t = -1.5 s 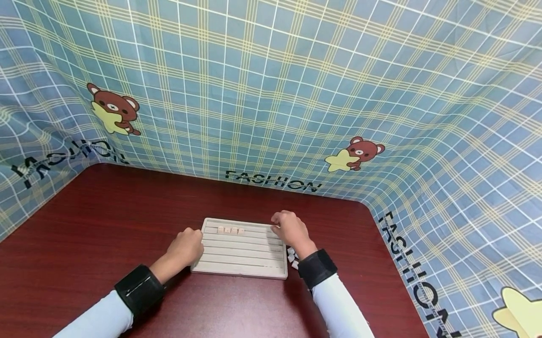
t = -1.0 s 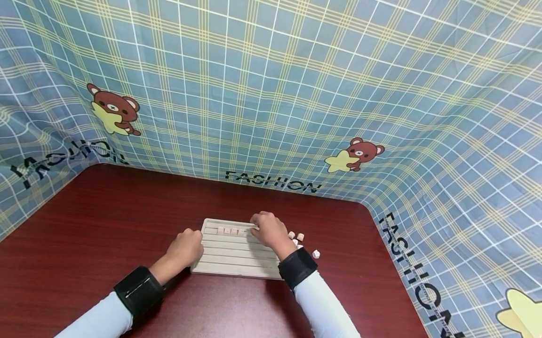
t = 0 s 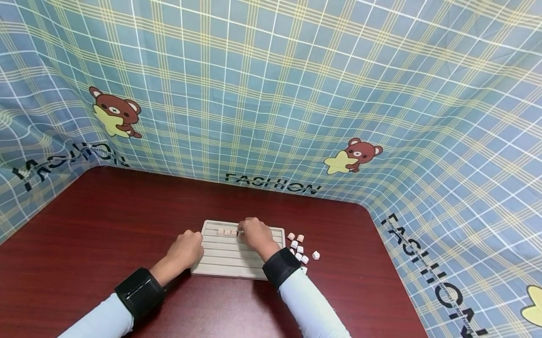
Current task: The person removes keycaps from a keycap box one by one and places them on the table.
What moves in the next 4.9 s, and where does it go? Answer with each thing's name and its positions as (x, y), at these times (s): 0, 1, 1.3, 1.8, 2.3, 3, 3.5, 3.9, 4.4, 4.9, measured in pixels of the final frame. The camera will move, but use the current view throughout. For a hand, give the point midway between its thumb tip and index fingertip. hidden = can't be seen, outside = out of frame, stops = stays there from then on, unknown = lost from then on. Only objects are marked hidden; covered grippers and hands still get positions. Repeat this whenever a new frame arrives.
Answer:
pale pink keycap: (240, 234) (262, 233) (278, 233) (294, 235) (302, 240) stops
right hand: (240, 235) (259, 233) (275, 234) (291, 236) (301, 239) (301, 242) (299, 239) (281, 233) (255, 231) (238, 231)

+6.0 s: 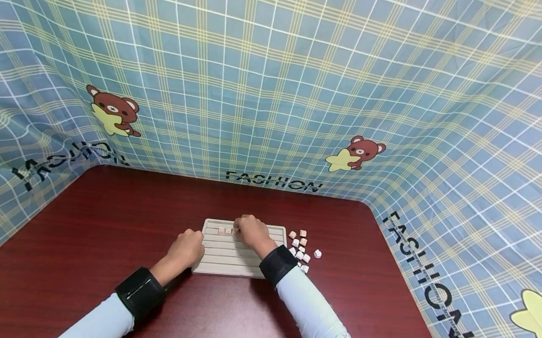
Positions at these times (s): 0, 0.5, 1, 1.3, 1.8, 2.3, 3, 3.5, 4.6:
pale pink keycap: (235, 231) (237, 231) (262, 230) (278, 232) (299, 235) (310, 243) (309, 246) hidden (310, 247)
right hand: (236, 232) (239, 231) (259, 231) (276, 234) (300, 237) (310, 245) (310, 247) (300, 239) (241, 230)

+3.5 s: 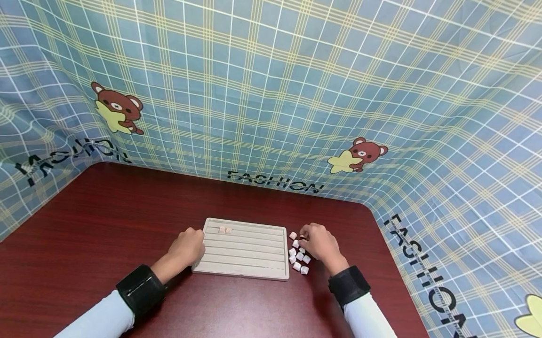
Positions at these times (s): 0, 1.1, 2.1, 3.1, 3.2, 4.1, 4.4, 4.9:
pale pink keycap: (229, 230) (229, 230) (229, 230) (251, 227) (258, 227) (299, 233) (307, 233) (311, 234)
right hand: (301, 240) (242, 230) (228, 233) (248, 228) (255, 227) (298, 234) (307, 235) (306, 236)

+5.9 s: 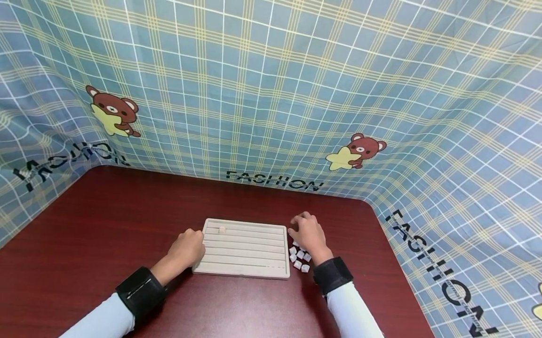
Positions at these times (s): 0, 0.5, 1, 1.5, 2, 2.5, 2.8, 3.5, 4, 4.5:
pale pink keycap: (222, 230) (222, 230) (222, 230) (222, 230) (220, 230) (220, 230) (220, 230) (239, 224) (281, 226) (310, 233)
right hand: (291, 228) (259, 221) (233, 226) (219, 227) (217, 232) (221, 232) (221, 232) (238, 226) (279, 228) (309, 234)

